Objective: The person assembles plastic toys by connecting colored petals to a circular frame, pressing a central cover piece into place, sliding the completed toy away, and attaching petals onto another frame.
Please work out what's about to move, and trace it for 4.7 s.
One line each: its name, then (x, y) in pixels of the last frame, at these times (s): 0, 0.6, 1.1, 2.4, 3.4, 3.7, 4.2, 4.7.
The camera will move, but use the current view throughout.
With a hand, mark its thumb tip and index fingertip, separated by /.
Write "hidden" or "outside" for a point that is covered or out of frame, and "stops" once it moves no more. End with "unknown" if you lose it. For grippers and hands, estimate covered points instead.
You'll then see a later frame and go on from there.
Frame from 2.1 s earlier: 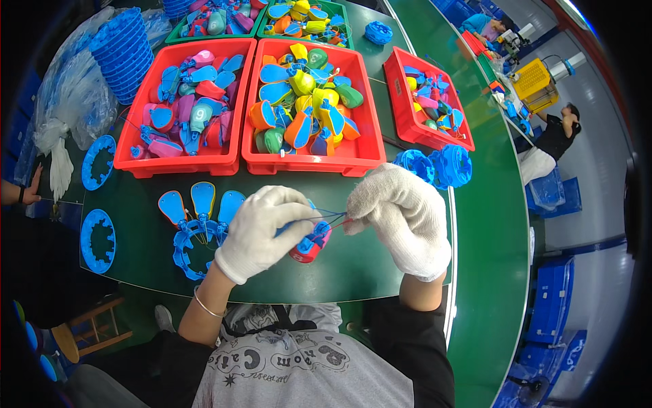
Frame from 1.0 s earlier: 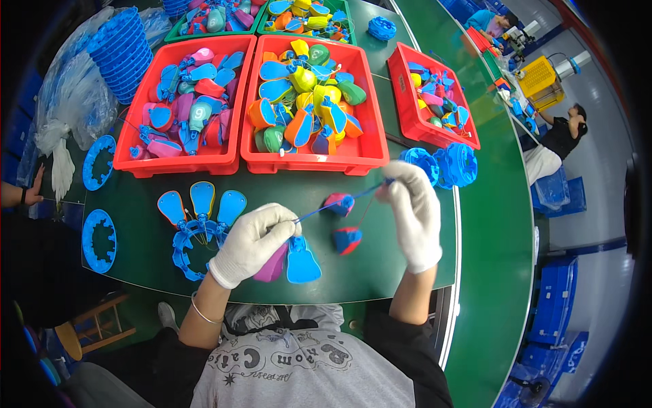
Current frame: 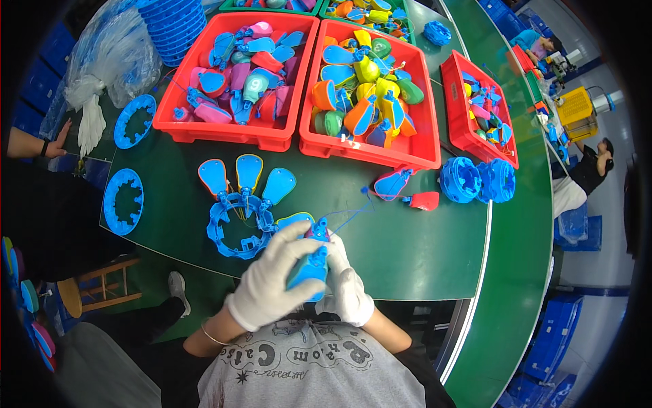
blue ring frame with petals: (240, 224) (240, 224) (240, 224) (235, 220) (234, 222) (243, 223) (264, 221) (272, 224)
teal and blue petal: (309, 271) (199, 263) (217, 267) (210, 267) (216, 273) (218, 280) (282, 266) (305, 243)
purple and blue petal: (316, 237) (274, 272) (273, 268) (259, 268) (259, 267) (259, 267) (304, 227) (308, 195)
pink and blue petal: (391, 184) (391, 184) (391, 184) (391, 184) (331, 180) (353, 205) (316, 256) (258, 287)
red and blue petal: (423, 201) (423, 201) (423, 201) (423, 201) (328, 196) (348, 228) (342, 270) (330, 284)
left hand: (318, 285)/(316, 241) (214, 275)/(220, 243) (228, 267)/(237, 252) (223, 259)/(226, 239) (235, 261)/(234, 240) (237, 262)/(238, 243) (271, 286)/(270, 250) (262, 289)/(270, 263)
right hand: (340, 268)/(314, 240) (274, 270)/(268, 248) (273, 266)/(269, 245) (256, 258)/(251, 237) (333, 210)/(338, 188) (352, 245)/(351, 219) (356, 265)/(324, 243) (341, 283)/(316, 275)

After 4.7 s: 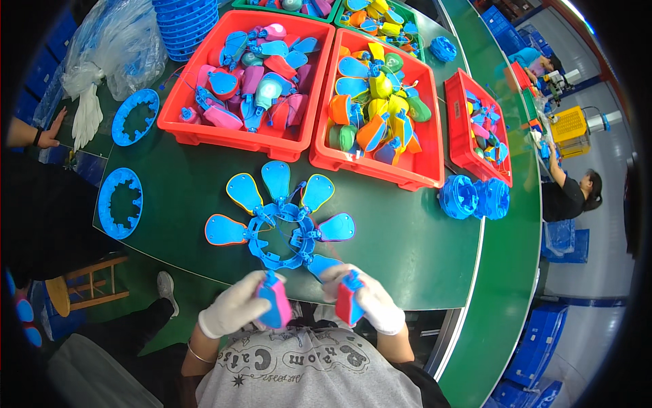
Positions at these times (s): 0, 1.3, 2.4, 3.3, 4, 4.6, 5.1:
blue ring frame with petals: (281, 236) (285, 238) (287, 231) (280, 240) (287, 259) (278, 251) (225, 234)
teal and blue petal: (324, 267) (324, 267) (324, 267) (322, 281) (301, 333) (279, 331) (207, 305)
purple and blue petal: (337, 227) (337, 227) (337, 227) (335, 224) (338, 309) (330, 310) (246, 298)
pink and blue petal: (273, 301) (304, 294) (302, 284) (291, 301) (258, 322) (231, 309) (179, 278)
red and blue petal: (348, 300) (263, 288) (267, 284) (251, 291) (223, 290) (208, 273) (164, 213)
left hand: (271, 300)/(278, 274) (259, 277)/(269, 259) (269, 264)/(275, 251) (264, 280)/(257, 255) (239, 276)/(254, 265) (221, 258)/(244, 254) unknown
right hand: (353, 296)/(326, 287) (305, 294)/(301, 262) (300, 279)/(307, 250) (300, 273)/(286, 259) (399, 259)/(399, 250) (312, 283)/(305, 263) (261, 272)/(243, 254)

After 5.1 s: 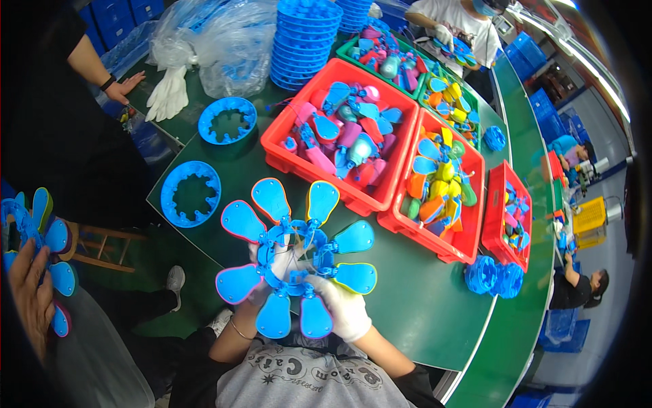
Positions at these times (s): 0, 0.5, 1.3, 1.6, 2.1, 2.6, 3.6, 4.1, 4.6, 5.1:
round blue cover: (227, 120) (227, 118) (294, 230) (333, 294) (380, 310) (384, 300) (371, 307) stops
right hand: (315, 300)/(308, 280) (225, 157)/(229, 134) (343, 286)/(319, 271) (354, 359)/(357, 338) (411, 310)/(427, 279) (404, 297)/(411, 281) (389, 303)/(401, 270) (390, 302)/(401, 269) (389, 301)/(402, 268) (396, 301)/(417, 270)

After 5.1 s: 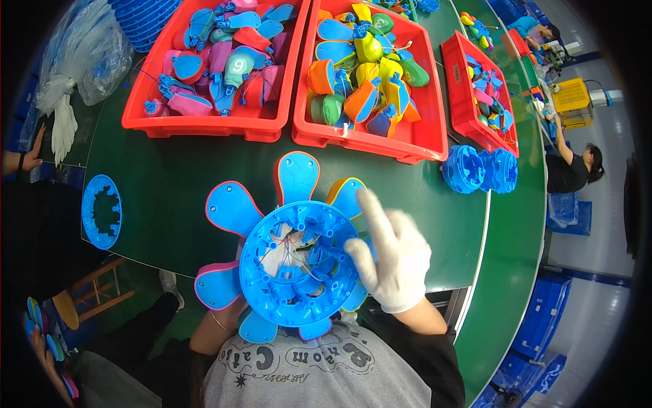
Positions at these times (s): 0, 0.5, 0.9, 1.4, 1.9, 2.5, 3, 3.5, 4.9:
blue ring frame with petals: hidden (296, 267) (302, 247) (303, 258) (305, 270) (368, 225) (490, 285) (500, 315) (500, 315)
teal and blue petal: hidden (261, 336) (248, 307) (258, 330) (270, 354) (352, 317) hidden hidden hidden
purple and blue petal: hidden (309, 336) (304, 333) (314, 343) (325, 353) (307, 310) hidden hidden hidden
pink and blue petal: hidden (226, 298) (225, 235) (225, 270) (226, 308) hidden hidden hidden hidden
red and blue petal: hidden (244, 207) (259, 176) (253, 196) (246, 218) hidden hidden hidden hidden
round blue cover: (302, 269) (299, 269) (306, 247) (308, 263) (309, 281) hidden hidden hidden hidden
blue ring frame: (464, 169) (464, 169) (464, 169) (464, 169) (464, 169) (464, 169) (464, 169) (464, 169) (318, 235)
right hand: (340, 249)/(357, 199) (278, 326)/(258, 251) (289, 318)/(256, 267) (330, 335)/(296, 254) (295, 346)/(280, 265) (400, 271)/(434, 231) (513, 290)/(507, 281) (520, 259)/(532, 261) (330, 296)/(321, 268)

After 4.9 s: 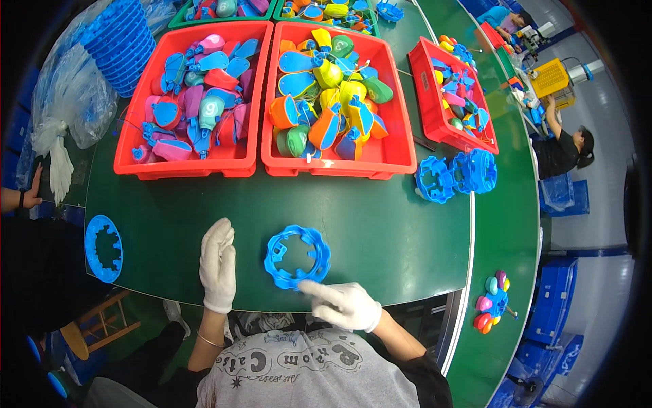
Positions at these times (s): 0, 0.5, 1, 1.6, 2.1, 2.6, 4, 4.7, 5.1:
blue ring frame: (297, 257) (280, 265) (282, 263) (282, 263) (282, 247) (264, 231) stops
yellow and blue petal: hidden hidden hidden (371, 71) (390, 139) (359, 230) (360, 281) (307, 284) (315, 279)
orange and blue petal: hidden hidden hidden (415, 96) (419, 179) (396, 230) (393, 270) (334, 282) (342, 283)
lime and blue petal: hidden hidden hidden hidden (447, 186) (329, 245) (384, 230) (395, 223) (369, 217)
green and blue petal: hidden hidden hidden (389, 49) (332, 171) (371, 260) hidden hidden (359, 194)
left hand: (231, 248)/(227, 225) (256, 272)/(254, 256) (236, 253)/(242, 239) (237, 250)/(243, 239) (284, 279)/(280, 268) (256, 273)/(261, 266) (349, 262)/(360, 236) (343, 240)/(350, 248) (347, 246)/(354, 240)
right hand: (315, 312)/(304, 287) (359, 212)/(353, 201) (360, 42)/(356, 52) outside/(440, 3) (510, 90)/(458, 100) (456, 214)/(414, 205) (425, 226)/(373, 208) (393, 211)/(393, 185) (310, 310)/(315, 279)

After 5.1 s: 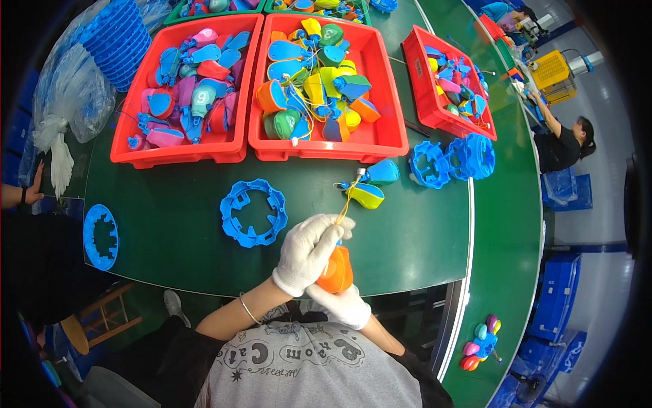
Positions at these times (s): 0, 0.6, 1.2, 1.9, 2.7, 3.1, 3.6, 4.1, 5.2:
blue ring frame: (254, 212) (254, 212) (254, 212) (251, 203) (239, 214) stops
yellow and blue petal: (305, 263) (316, 257) (257, 267) (220, 264) (236, 273) (234, 273) (234, 269) (230, 269) (239, 271)
orange and blue petal: (335, 269) (356, 250) (320, 264) (306, 243) (277, 266) stops
lime and blue petal: (366, 195) (366, 195) (366, 195) (366, 195) (366, 195) (366, 195) (366, 195) (366, 195) (350, 219)
left hand: (338, 229)/(346, 224) (324, 276)/(313, 229) (229, 264)/(278, 241) (210, 250)/(241, 230) (228, 261)/(240, 244) (226, 259)/(235, 244) (232, 253)/(238, 237) (229, 251)/(238, 237) (234, 253)/(239, 233)
right hand: (302, 298)/(309, 267) (356, 277)/(335, 226) (337, 272)/(311, 236) (305, 230)/(295, 211) (272, 257)/(261, 238) (269, 251)/(260, 234) (270, 247)/(261, 232) (268, 243)/(257, 232) (344, 221)/(363, 208)

